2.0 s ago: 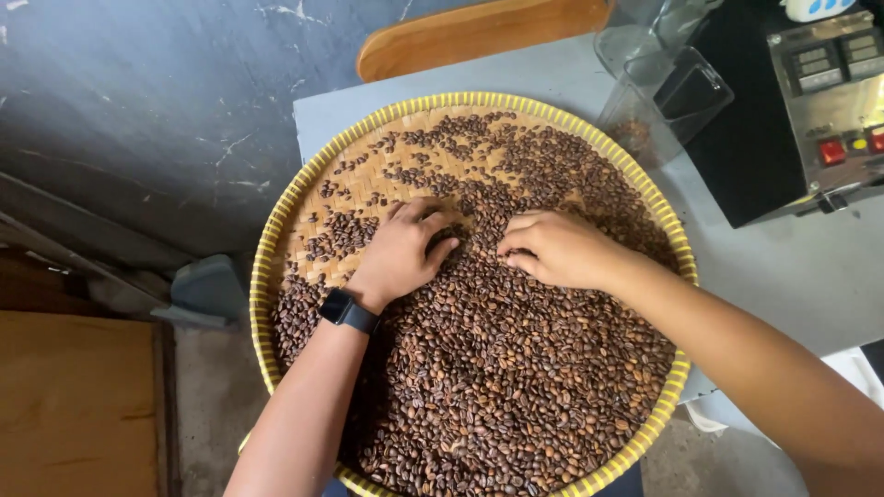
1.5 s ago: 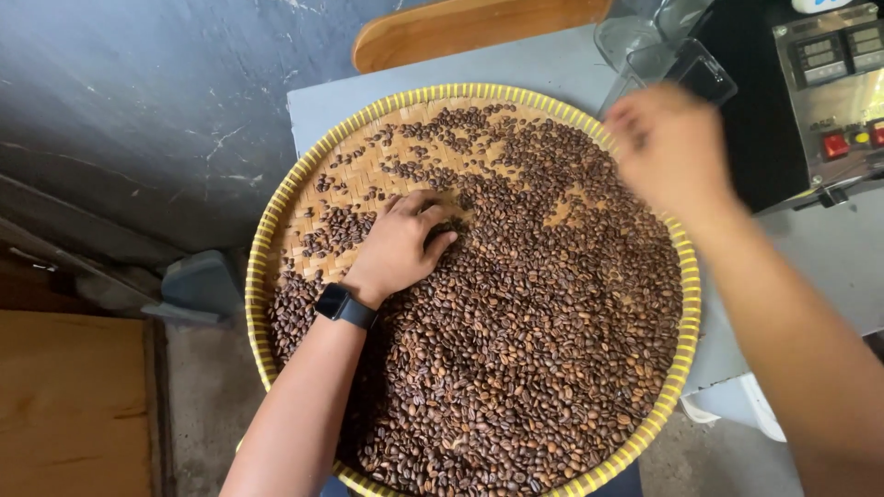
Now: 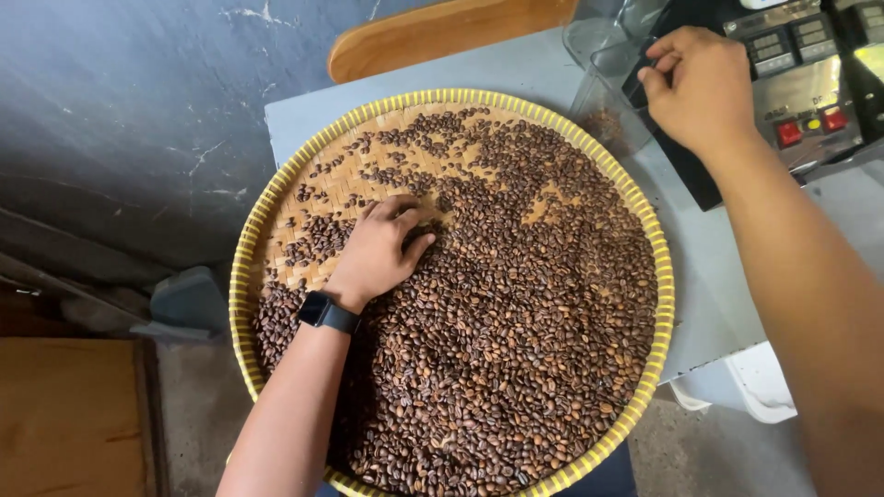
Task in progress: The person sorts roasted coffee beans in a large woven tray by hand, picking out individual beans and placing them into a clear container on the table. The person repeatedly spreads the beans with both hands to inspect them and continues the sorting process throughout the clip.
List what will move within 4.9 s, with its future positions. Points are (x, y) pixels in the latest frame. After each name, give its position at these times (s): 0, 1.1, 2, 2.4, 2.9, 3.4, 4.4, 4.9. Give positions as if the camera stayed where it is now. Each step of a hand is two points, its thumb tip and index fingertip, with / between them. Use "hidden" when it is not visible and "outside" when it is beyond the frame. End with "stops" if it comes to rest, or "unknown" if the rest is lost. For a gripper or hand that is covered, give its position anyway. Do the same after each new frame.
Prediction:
pile of roasted coffee beans: (490, 324) (482, 324) (481, 324) (484, 324) (494, 307) (492, 320) stops
left hand: (429, 239)/(437, 217) (392, 206)/(339, 158) (444, 245)/(424, 190) (439, 238)/(429, 196) (435, 234)/(426, 199) (431, 235)/(423, 198) (426, 232)/(422, 196) (421, 234)/(421, 196)
right hand: (648, 74)/(649, 65) (507, 203)/(519, 147) (527, 201)/(514, 182) (518, 211)/(519, 208) (452, 406)/(415, 350) (506, 263)/(477, 251) (471, 291)/(464, 287) (629, 78)/(625, 64)

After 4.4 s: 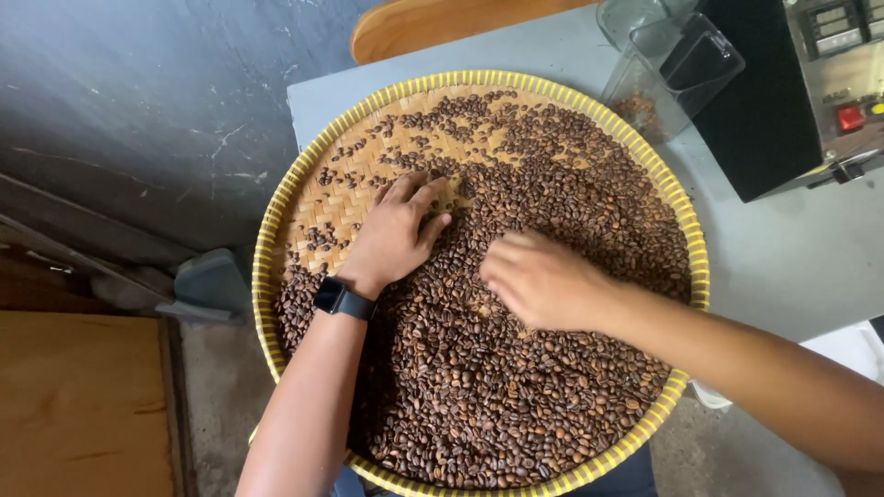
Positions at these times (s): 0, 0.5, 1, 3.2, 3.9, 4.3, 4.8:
left hand: (449, 219)/(446, 183) (444, 221)/(445, 182) (452, 223)/(448, 186) (449, 221)/(445, 185) (566, 354)/(581, 279) (517, 270)/(497, 216) (454, 216)/(464, 210)
right hand: (494, 281)/(486, 276) (671, 62)/(668, 46) (608, 219)/(590, 210) unknown

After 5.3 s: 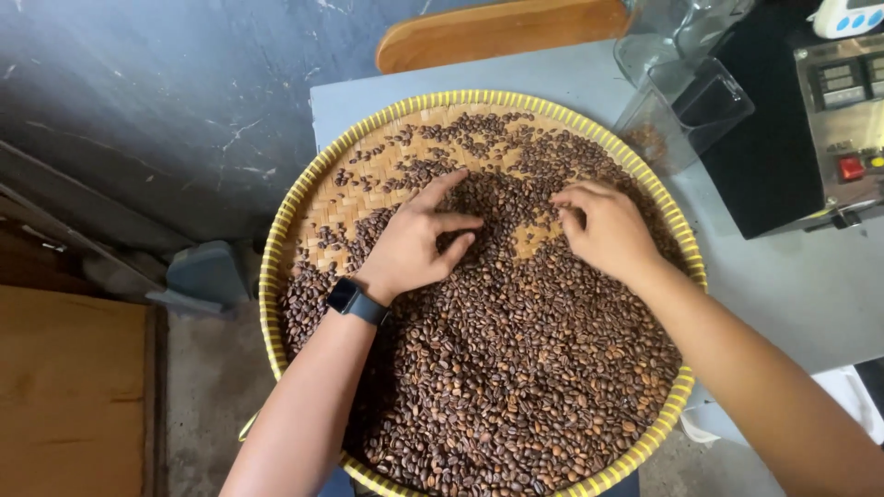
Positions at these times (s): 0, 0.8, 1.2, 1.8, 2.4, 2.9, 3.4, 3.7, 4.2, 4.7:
left hand: (470, 241)/(484, 228) (455, 227)/(464, 209) (453, 228)/(460, 207) (450, 226)/(457, 205) (452, 228)/(460, 205) (453, 230)/(461, 208) (455, 232)/(461, 209) (451, 223)/(445, 194) (523, 273)/(487, 201) (604, 437)/(634, 370)
right hand: (567, 217)/(553, 205) (698, 101)/(700, 92) (531, 207)/(513, 203) (499, 217)/(495, 211) (706, 88)/(713, 78) (627, 229)/(604, 220) (690, 129)/(682, 117) (671, 119)/(672, 101) (593, 220)/(589, 198) (603, 211)/(599, 199)

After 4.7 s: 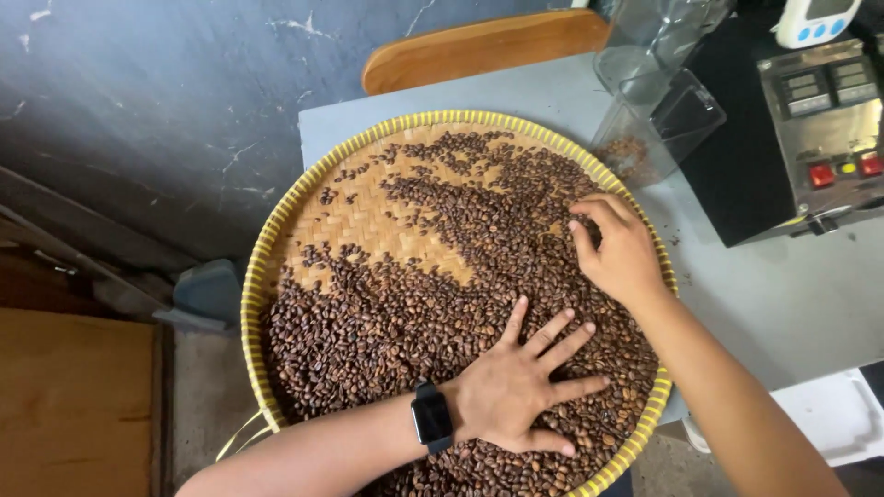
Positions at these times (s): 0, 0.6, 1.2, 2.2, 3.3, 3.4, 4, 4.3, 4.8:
left hand: (576, 451)/(610, 382) (510, 240)/(503, 208) (441, 237)/(447, 196) (552, 274)/(552, 245) (420, 228)/(423, 215) stops
right hand: (577, 223)/(573, 211) (590, 216)/(587, 211) (585, 222)/(581, 222) (593, 215)/(592, 210) (560, 247)/(547, 239) (557, 243)/(549, 233) (496, 268)/(489, 225) (465, 255)/(459, 244) (559, 158)/(557, 154)

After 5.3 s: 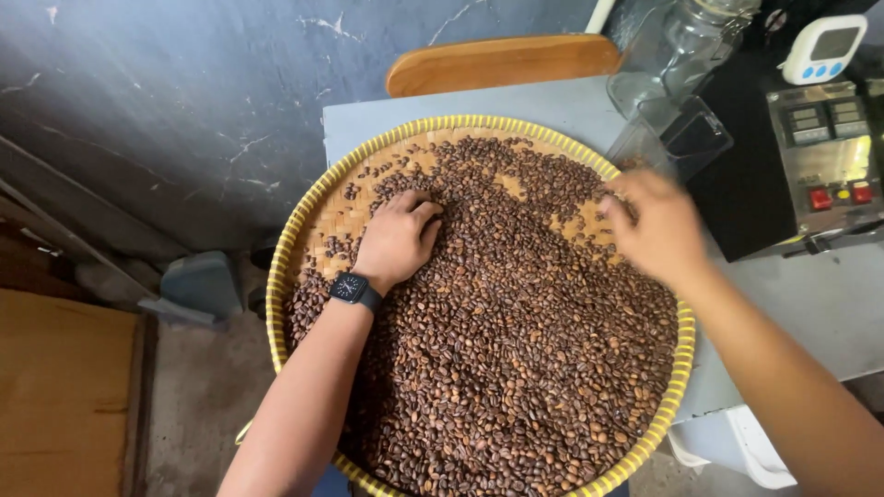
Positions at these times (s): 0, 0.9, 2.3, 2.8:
pile of roasted coffee beans: (497, 331) (491, 334) (474, 340) (481, 365)
left hand: (438, 227)/(439, 216) (423, 212)/(439, 198) (397, 200)/(411, 171) (391, 195)/(399, 165)
right hand: (614, 207)/(611, 188) (473, 246)/(465, 204) (477, 185)/(480, 149) (409, 295)/(393, 265)

